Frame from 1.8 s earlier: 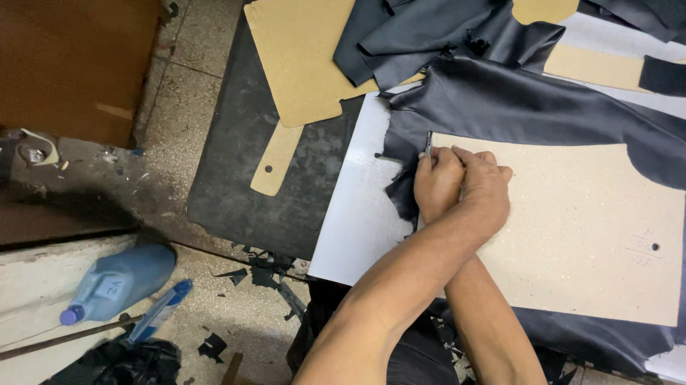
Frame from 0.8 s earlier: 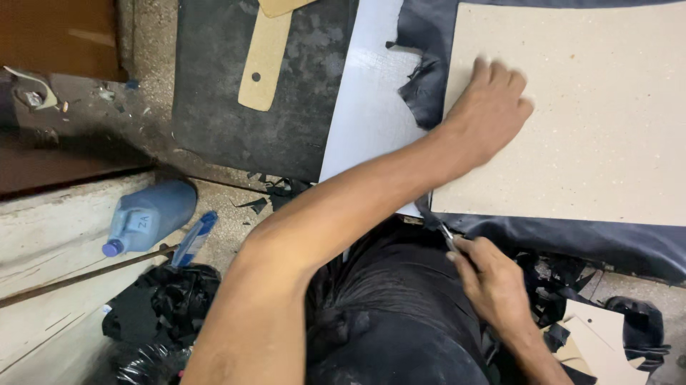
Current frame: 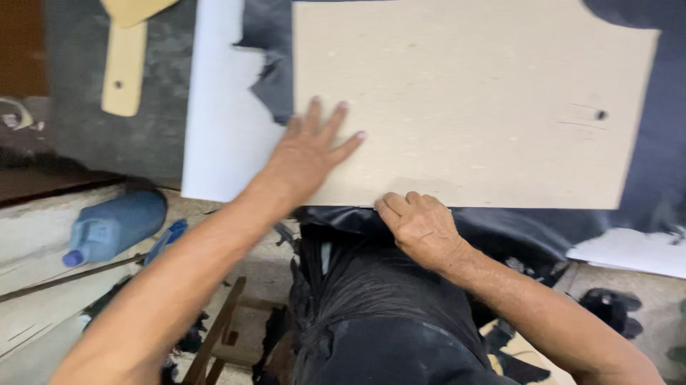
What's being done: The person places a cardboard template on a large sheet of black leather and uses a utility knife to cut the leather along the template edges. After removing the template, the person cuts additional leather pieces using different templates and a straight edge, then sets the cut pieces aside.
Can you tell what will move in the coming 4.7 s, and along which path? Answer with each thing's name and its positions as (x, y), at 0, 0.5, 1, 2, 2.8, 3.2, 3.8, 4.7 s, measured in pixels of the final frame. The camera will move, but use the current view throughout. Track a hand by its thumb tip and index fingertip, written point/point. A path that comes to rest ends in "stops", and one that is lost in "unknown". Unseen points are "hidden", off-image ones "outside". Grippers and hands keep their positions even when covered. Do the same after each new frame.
metal cutting knife: (370, 207) (623, 219) (607, 182) (577, 248) hidden hidden (557, 143) (335, 40)
large black leather hide: (662, 118) (662, 118) (662, 118) (662, 118) outside outside outside outside
glossy black leather panel: hidden hidden hidden (466, 107) (448, 93) (458, 134) (451, 140) (451, 140)
left hand: (294, 155)/(365, 132) (290, 173)/(353, 134) (293, 185)/(338, 127) (429, 219)/(452, 209) (407, 191)/(413, 156) (298, 205)/(314, 180) (353, 81)/(338, 38) (341, 89)/outside
right hand: (405, 224)/(389, 205) (659, 234)/(646, 220) (605, 188)/(594, 191) (571, 241)/(574, 244) (602, 145)/(611, 168) (618, 183)/(623, 187) (535, 150)/(566, 140) (354, 44)/(332, 27)

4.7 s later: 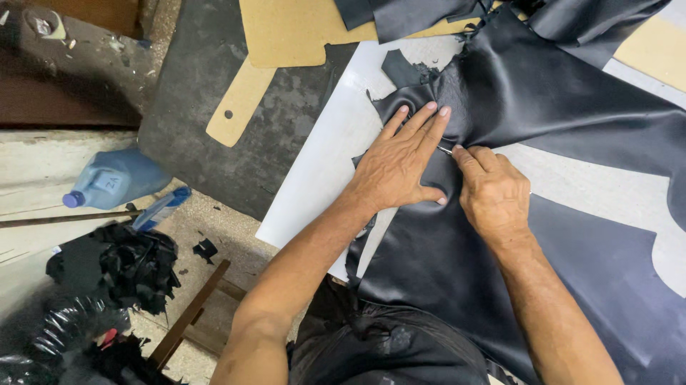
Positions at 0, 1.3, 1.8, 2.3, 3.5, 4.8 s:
metal cutting knife: (448, 151) (628, 216) stops
large black leather hide: (579, 112) (573, 141) (671, 191) stops
matte grey-green leather panel: hidden outside hidden hidden (458, 240) (504, 278)
left hand: (441, 204)/(443, 109) (470, 37)/(467, 10) unknown
right hand: (471, 173)/(458, 151) (437, 244)/(468, 204) (441, 254)/(472, 215) (520, 238)/(548, 201) outside (538, 346)/(567, 323)

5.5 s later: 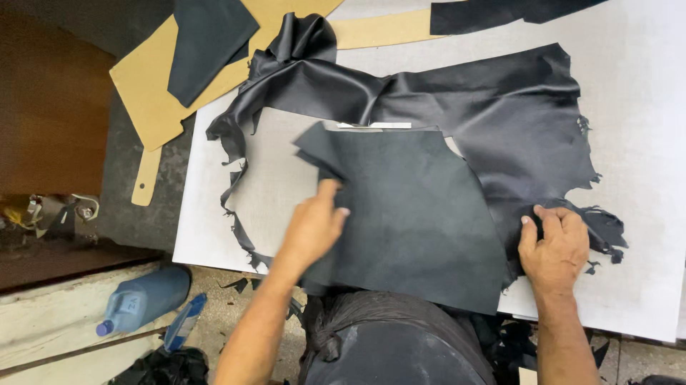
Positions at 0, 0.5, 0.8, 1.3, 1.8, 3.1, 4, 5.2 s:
metal cutting knife: (381, 125) (381, 125) (381, 125) (381, 125) (381, 125) hidden (561, 190) (604, 189)
large black leather hide: (461, 102) (461, 102) (461, 102) (461, 102) (461, 102) (415, 104) (359, 220) (413, 187)
glossy black leather panel: (402, 214) (448, 220) (459, 222) outside hidden hidden hidden hidden
matte grey-green leather panel: (407, 219) (448, 221) (461, 220) outside hidden outside hidden hidden
left hand: (343, 211)/(335, 187) (420, 225)/(394, 195) (449, 219)/(421, 186) (305, 8)/outside (385, 29)/outside (174, 140)/(172, 132) (234, 198)/(226, 185) (325, 152)/(303, 123)
right hand: (527, 219)/(538, 212) (526, 222)/(531, 218) (521, 224)/(527, 221) (519, 230)/(523, 224) (520, 241)/(526, 239) (585, 232)/(601, 222) (551, 212)/(587, 197) (613, 190)/(625, 195)

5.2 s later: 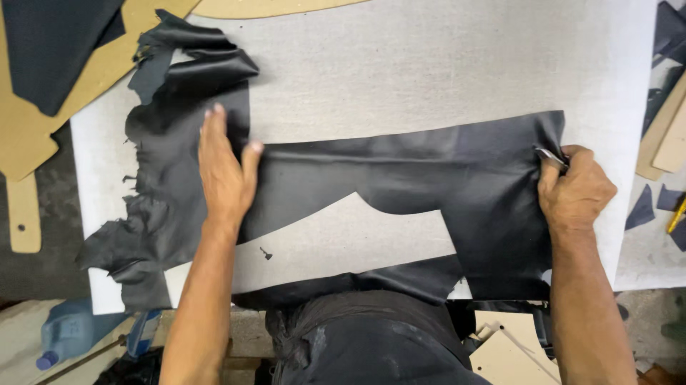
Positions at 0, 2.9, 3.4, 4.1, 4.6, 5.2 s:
metal cutting knife: (552, 158) (663, 287) (584, 279) (521, 225) (540, 164) (547, 163)
large black leather hide: (364, 171) (384, 182) stops
curved yellow cardboard template: (268, 6) hidden (2, 143) (390, 155) (392, 149) (395, 142)
right hand: (559, 155)/(569, 160) (653, 285)/(653, 275) (576, 237)/(576, 230) (516, 216)/(527, 201) (524, 175)/(534, 163) (529, 159)/(533, 152)

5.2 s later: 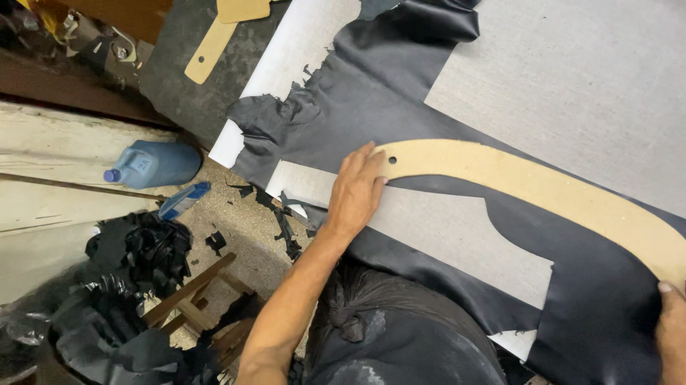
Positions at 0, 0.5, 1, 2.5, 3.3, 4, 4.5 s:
metal cutting knife: outside outside (683, 297) outside (433, 150) (457, 249) outside
left hand: (380, 184)/(379, 157) (378, 183)/(385, 163) (371, 187)/(376, 163) (376, 188)/(376, 164) (454, 235)/(436, 177) (432, 233)/(423, 174) (434, 224)/(433, 170)
right hand: (655, 280)/(661, 276) (664, 291)/outside (673, 290)/outside (684, 313)/outside (441, 158)/(436, 143) (462, 266)/(463, 246) outside

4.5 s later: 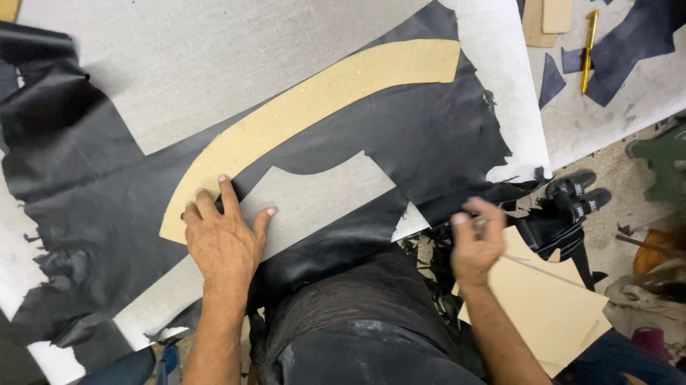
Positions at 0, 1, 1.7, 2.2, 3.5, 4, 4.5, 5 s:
metal cutting knife: (477, 225) (540, 231) (182, 189) (186, 169) (241, 115) (327, 72) (360, 60) (485, 62)
left hand: (274, 212)/(223, 180) (275, 213)/(229, 171) (294, 203)/(234, 177) (298, 196)/(243, 175) (283, 195)/(238, 168) (276, 196)/(239, 168) (354, 146)/(333, 100) (396, 120)/(377, 83)
right hand: (462, 211)/(471, 202) (531, 223)/(535, 222) (198, 182)/(180, 182) (200, 192)/(172, 195) (244, 134)/(217, 128) (325, 83)/(298, 77) (360, 75)/(340, 61) (482, 75)/(487, 63)

